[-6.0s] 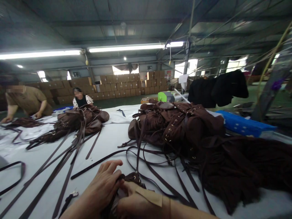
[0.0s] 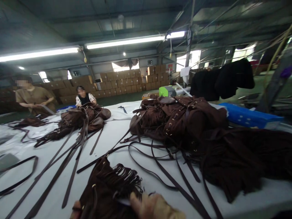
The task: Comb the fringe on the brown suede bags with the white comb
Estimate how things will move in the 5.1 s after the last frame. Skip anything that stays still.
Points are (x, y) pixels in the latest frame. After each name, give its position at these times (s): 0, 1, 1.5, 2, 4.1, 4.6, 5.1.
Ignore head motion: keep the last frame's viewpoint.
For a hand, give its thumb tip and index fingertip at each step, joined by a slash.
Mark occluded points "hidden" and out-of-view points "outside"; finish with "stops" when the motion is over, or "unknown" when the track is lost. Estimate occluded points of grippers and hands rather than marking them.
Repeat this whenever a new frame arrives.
white plastic comb: (126, 202) (120, 174) (140, 182) (161, 153) hidden (112, 191) hidden
brown suede fringed bag: hidden hidden hidden hidden hidden (99, 194) (116, 196)
right hand: (142, 205)/(132, 197) (128, 167)/(120, 156) (148, 171)/(140, 167) (168, 155)/(168, 165) unknown

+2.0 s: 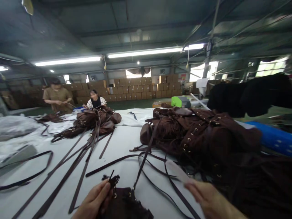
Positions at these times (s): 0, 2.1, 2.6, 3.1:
white plastic comb: (180, 175) hidden (121, 209) hidden
brown suede fringed bag: hidden hidden (105, 209) (125, 217)

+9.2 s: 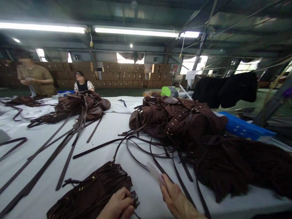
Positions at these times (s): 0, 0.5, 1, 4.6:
white plastic comb: (156, 174) (128, 182) (107, 170) (108, 177)
brown suede fringed bag: (94, 195) (94, 198) (94, 201) (92, 180)
right hand: (164, 183)/(159, 177) (136, 194)/(131, 183) (113, 171)/(117, 174) (113, 174)/(114, 168)

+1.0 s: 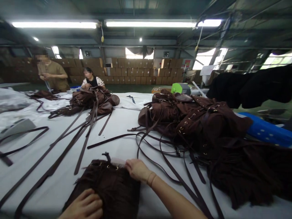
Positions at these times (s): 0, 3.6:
white plastic comb: (120, 162) (121, 169)
brown suede fringed bag: (109, 190) (107, 170)
left hand: (96, 211)/(100, 206) (97, 186)/(100, 196)

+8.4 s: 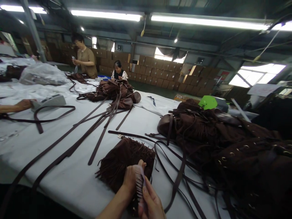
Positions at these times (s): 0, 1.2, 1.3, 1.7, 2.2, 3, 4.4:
white plastic comb: (140, 182) (143, 183) (142, 177) (146, 192) (146, 179) hidden hidden
brown suede fringed bag: hidden (125, 168) (125, 167) (126, 167) (124, 168) (121, 171) (119, 170)
right hand: (143, 183)/(142, 175) (147, 180)/(147, 173) (147, 178)/(146, 173) (149, 195)/(146, 185) (156, 194)/(153, 178) (118, 193)/(118, 182) unknown

